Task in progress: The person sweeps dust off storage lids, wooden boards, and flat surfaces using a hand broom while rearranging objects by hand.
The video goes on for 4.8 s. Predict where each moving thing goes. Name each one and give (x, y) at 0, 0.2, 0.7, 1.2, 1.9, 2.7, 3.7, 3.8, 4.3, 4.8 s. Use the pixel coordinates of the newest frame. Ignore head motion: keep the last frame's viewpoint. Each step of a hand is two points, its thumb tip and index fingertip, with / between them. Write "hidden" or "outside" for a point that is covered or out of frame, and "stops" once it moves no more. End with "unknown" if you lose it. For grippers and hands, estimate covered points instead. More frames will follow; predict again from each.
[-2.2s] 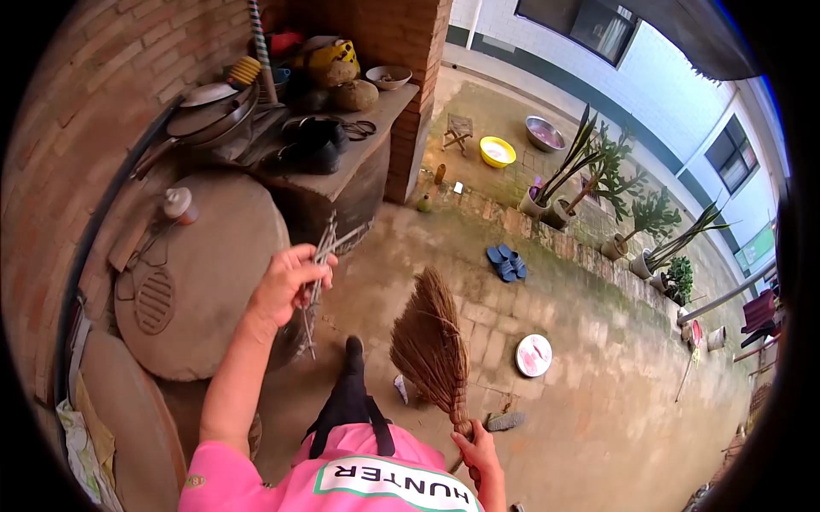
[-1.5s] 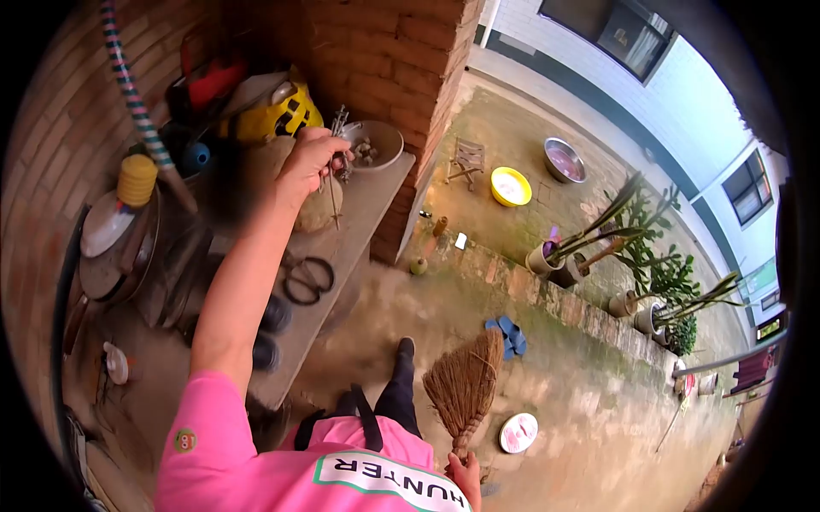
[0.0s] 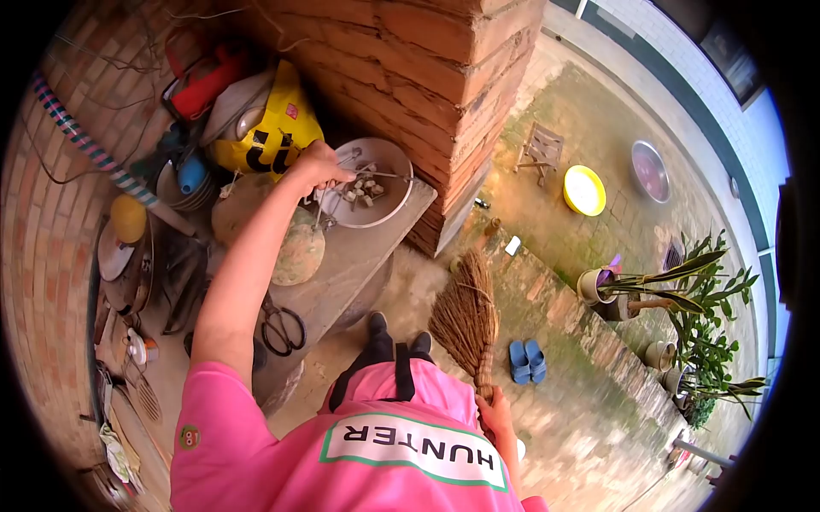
straw hand broom: (483, 371) (484, 373) (480, 370) (477, 372) (472, 370) (326, 450) outside outside outside outside
bunch of thin metal rods: (343, 179) (346, 183) (348, 163) (356, 183) (321, 199) hidden hidden hidden hidden hidden
left hand: (350, 178)/(338, 176) (345, 180)/(341, 174) (346, 133)/(349, 135) (337, 174)/(343, 167) (292, 235)/(299, 227) (264, 511)/(261, 508) outside outside outside outside
right hand: (476, 396)/(486, 390) (475, 396)/(485, 390) (471, 395)/(482, 389) (469, 396)/(480, 390) (465, 396)/(477, 385) (345, 457)/(339, 446) outside outside outside outside

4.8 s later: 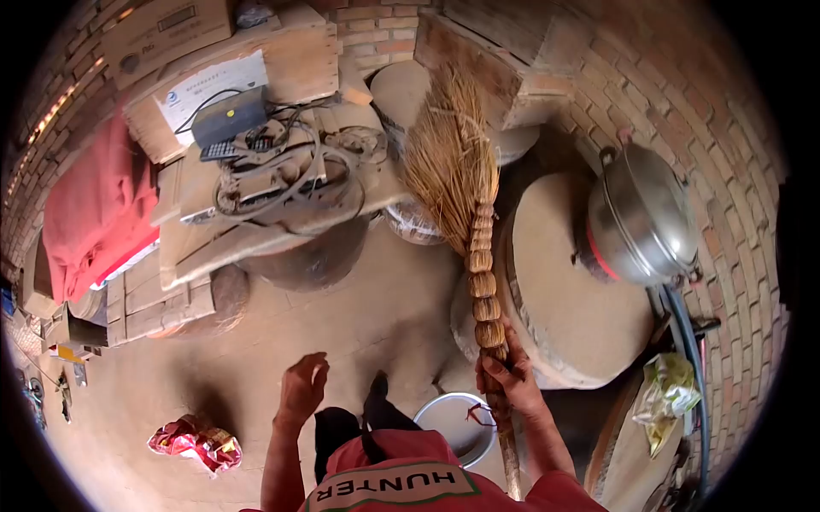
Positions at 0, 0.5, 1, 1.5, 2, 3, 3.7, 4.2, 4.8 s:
straw hand broom: (483, 282) (440, 98) (406, 20) (401, 30) (408, 52) (421, 38) (413, 61) (384, 47) (407, 78)
left hand: (326, 367)/(325, 358) (378, 254)/(385, 244) (407, 198)/(403, 181) (388, 140)/(365, 94) (394, 42)/(396, 41) outside (367, 32)/(375, 31) (140, 78)/(167, 67) (225, 70)/(232, 67)
right hand: (486, 363)/(501, 320) (446, 140)/(460, 124) (403, 23)/(407, 24) (381, 53)/(382, 54) (400, 65)/(399, 68) (410, 53)/(400, 52) (398, 72)/(392, 72) (359, 59)/(354, 65) (401, 90)/(394, 88)

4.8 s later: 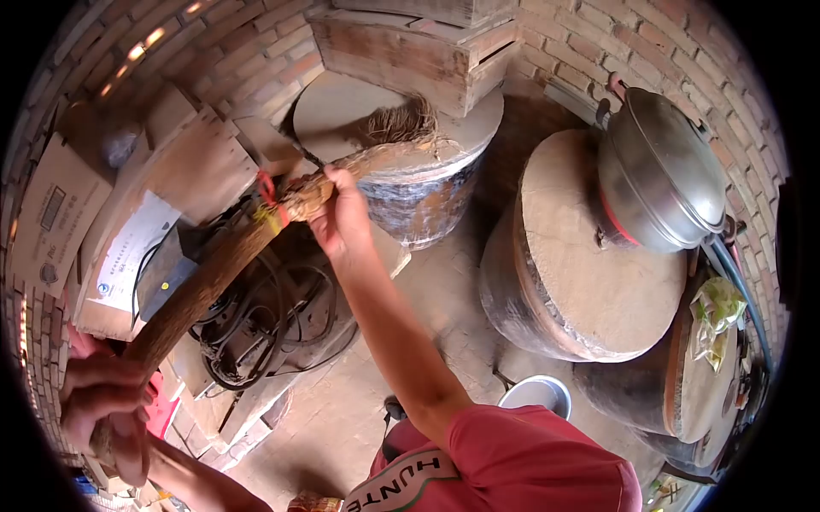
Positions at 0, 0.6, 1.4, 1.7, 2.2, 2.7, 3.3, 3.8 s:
straw hand broom: (331, 182) (376, 160) (469, 156) (522, 243) (565, 334) (515, 168) (534, 192) (546, 196)
left hand: (126, 424)/(123, 398) (384, 498)/(374, 478) (405, 450)/(400, 442) (407, 479)/(405, 472) outside/(380, 511) (400, 492)/(395, 485) (424, 477)/(418, 470) (413, 468)/(408, 461)
right hand: (330, 166)/(319, 165) (366, 201)/(383, 183) (510, 182)/(495, 155) (583, 274)/(557, 228) (599, 373)/(596, 323) (562, 222)/(557, 169) (603, 230)/(575, 181) (612, 233)/(591, 185)

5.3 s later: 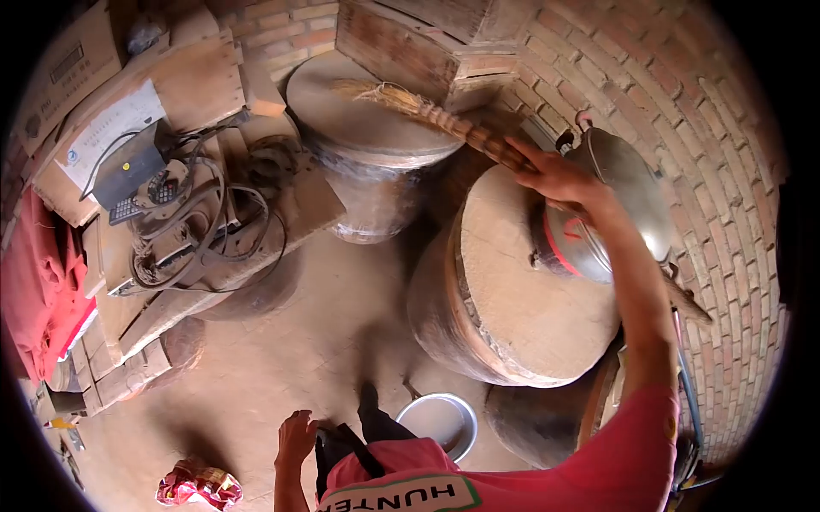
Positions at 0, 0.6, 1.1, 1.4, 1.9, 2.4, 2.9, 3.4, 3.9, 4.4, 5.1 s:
straw hand broom: (477, 134) (494, 198) (376, 88) (395, 111) (446, 183) (474, 222) (457, 224) (460, 238) (461, 233) (460, 247) (411, 299)
short light wooden plank: (261, 87) (261, 87) (261, 87) (261, 87) (261, 87) (261, 87) (261, 87) (265, 82) (301, 73) (342, 72) (347, 61)
left hand: (314, 421)/(310, 414) (326, 425)/(325, 420) (288, 457)/(282, 453) unknown
right hand: (520, 179)/(513, 140) (564, 253)/(548, 202) (388, 109)/(391, 86) unknown

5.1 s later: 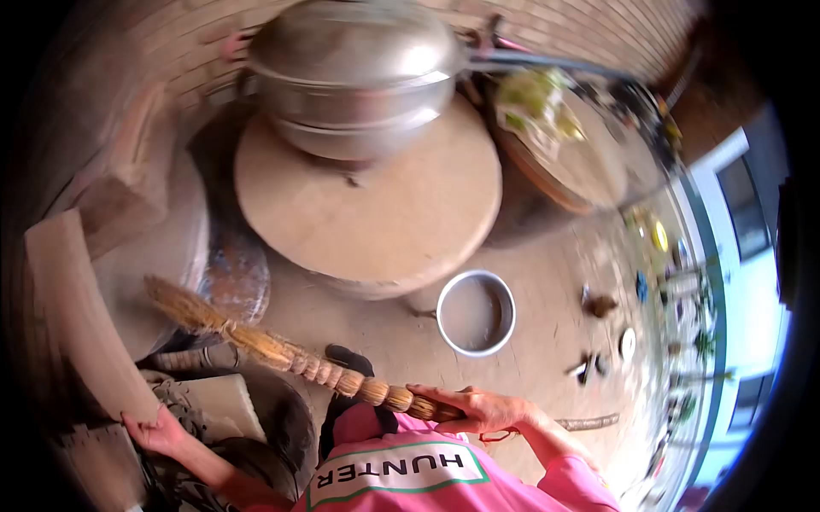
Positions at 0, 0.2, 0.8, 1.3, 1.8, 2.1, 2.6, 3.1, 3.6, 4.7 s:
straw hand broom: (343, 380) (427, 422) (574, 480) (610, 460) (638, 431) (654, 400) (635, 389) (656, 366) (660, 325) (654, 249)
short light wooden plank: (85, 323) (92, 312) (571, 401) (626, 400) (670, 369) (660, 352) (686, 343) (678, 322) (680, 229) (632, 104)
left hand: (123, 412)/(120, 398) (140, 420)/(131, 390) (532, 435)/(530, 426) (606, 391)/(605, 386) (659, 368)/(662, 362) (650, 354)/(653, 347) (677, 344)/(676, 338) (670, 324)/(666, 323) (673, 235)/(671, 238) (625, 101)/(622, 103)
right hand: (443, 431)/(419, 386) (491, 465)/(482, 429) outside/(570, 498) (600, 498)/(611, 481) (631, 454)/(634, 446) (653, 430)/(654, 418) (637, 418)/(638, 407) (655, 387)/(655, 378) (663, 338)/(661, 331) (659, 258)/(657, 256)

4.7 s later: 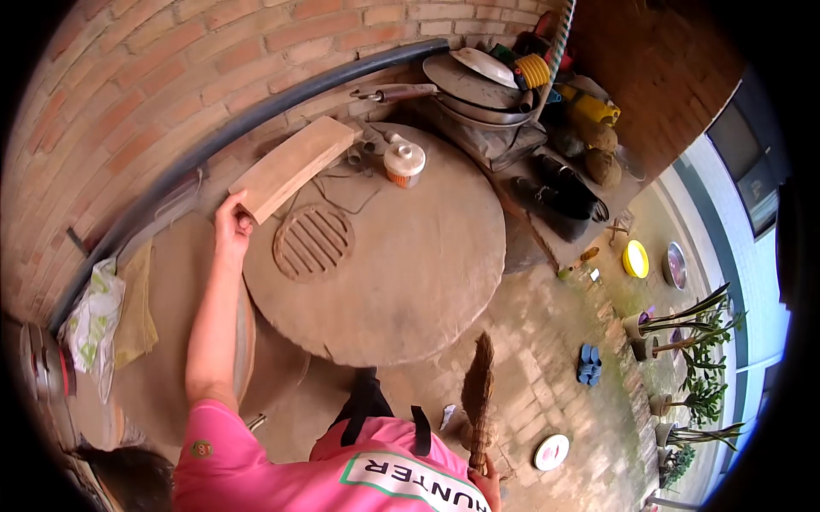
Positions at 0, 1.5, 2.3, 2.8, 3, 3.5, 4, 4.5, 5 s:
straw hand broom: (479, 442) (456, 422) outside outside outside (104, 486) hidden hidden hidden
short light wooden plank: (292, 166) (275, 176) hidden hidden hidden hidden hidden hidden hidden
left hand: (243, 189)/(243, 197) (332, 428)/(329, 431) outside outside outside outside unknown
right hand: (469, 469)/(485, 452) (475, 443)/(468, 421) outside outside outside (124, 506)/(114, 491) unknown

